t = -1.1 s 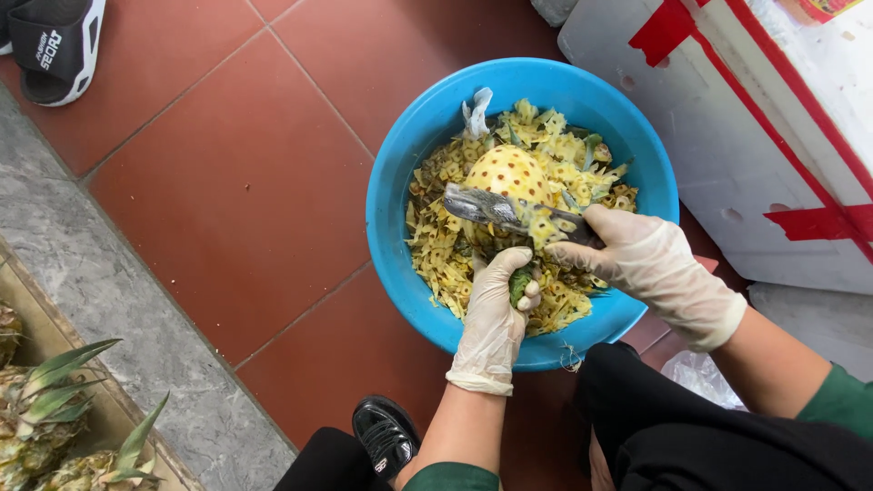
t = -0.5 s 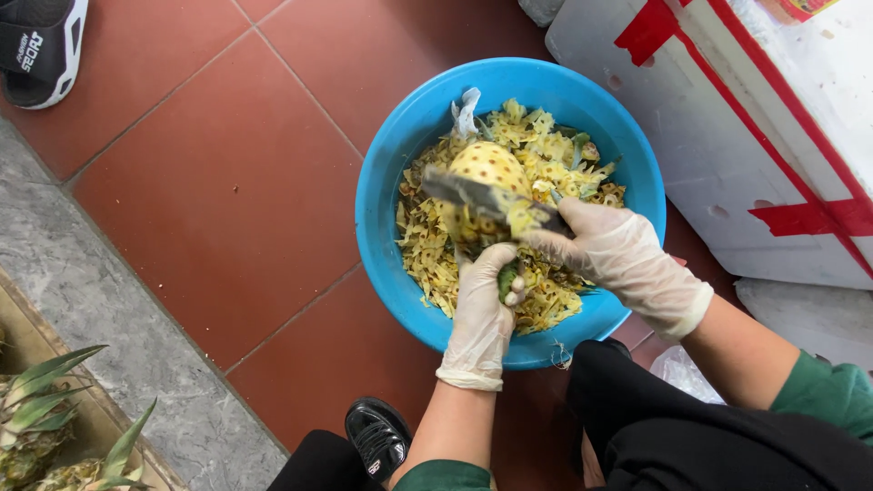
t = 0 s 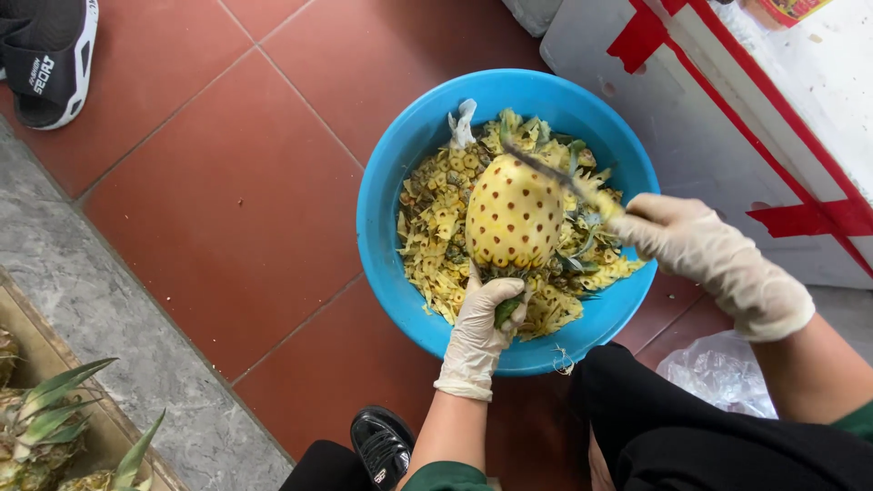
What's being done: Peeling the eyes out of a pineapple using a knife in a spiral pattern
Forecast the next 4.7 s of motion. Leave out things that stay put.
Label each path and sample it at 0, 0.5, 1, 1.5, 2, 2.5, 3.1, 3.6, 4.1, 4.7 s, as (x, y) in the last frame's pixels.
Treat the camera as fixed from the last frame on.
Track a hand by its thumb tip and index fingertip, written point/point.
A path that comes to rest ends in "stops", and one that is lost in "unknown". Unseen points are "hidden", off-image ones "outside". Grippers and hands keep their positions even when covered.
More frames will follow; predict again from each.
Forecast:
peeled pineapple: (513, 214) (504, 223) (509, 224) (500, 216) (507, 219) (534, 229) (512, 226) (502, 218) (474, 207) (484, 209)
wooden-handled knife: (587, 194) (572, 204) (533, 159) (572, 206) (592, 194) (574, 159) (554, 178) (630, 171) (653, 276) (778, 314)
left hand: (519, 286)/(486, 246) (509, 294)/(464, 250) (513, 297)/(468, 247) (502, 285)/(494, 280) (500, 292)/(509, 307) (522, 301)/(535, 274) (511, 295)/(494, 263) (499, 289)/(495, 264) (478, 275)/(486, 284) (485, 276)/(483, 286)
right hand: (606, 220)/(619, 240) (586, 227)/(594, 214) (541, 173)/(574, 204) (584, 231)/(609, 230) (607, 220)/(608, 235) (584, 182)/(597, 216) (562, 196)/(586, 213) (644, 155)/(621, 220) (656, 278)/(667, 315) (784, 330)/(788, 360)

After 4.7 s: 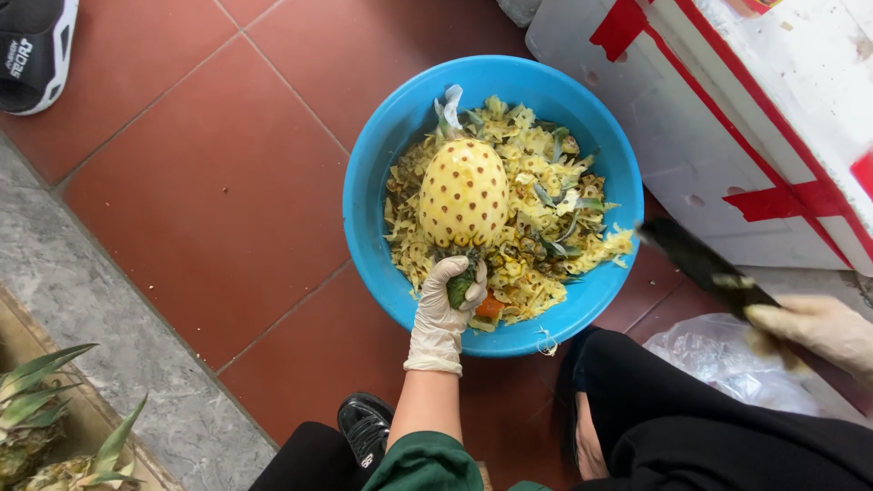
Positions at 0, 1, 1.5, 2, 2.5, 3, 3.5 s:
peeled pineapple: (464, 195) (469, 197) (468, 195) (467, 193) (455, 186) (521, 208) (578, 227)
wooden-handled knife: (743, 296) (738, 289) (697, 308) (757, 251) (685, 240) (624, 160) (641, 89)
left hand: (465, 262)/(463, 271) (468, 263)/(465, 270) (468, 261)/(464, 269) (467, 258)/(465, 264) (459, 255)/(458, 266) (504, 299)/(483, 215) (524, 233)/(471, 192)
right hand: (749, 311)/(752, 339) (765, 330)/(767, 296) (704, 294)/(683, 336) (786, 291)/(785, 224) (718, 278)/(712, 213) (651, 166)/(592, 195) (615, 145)/(570, 138)

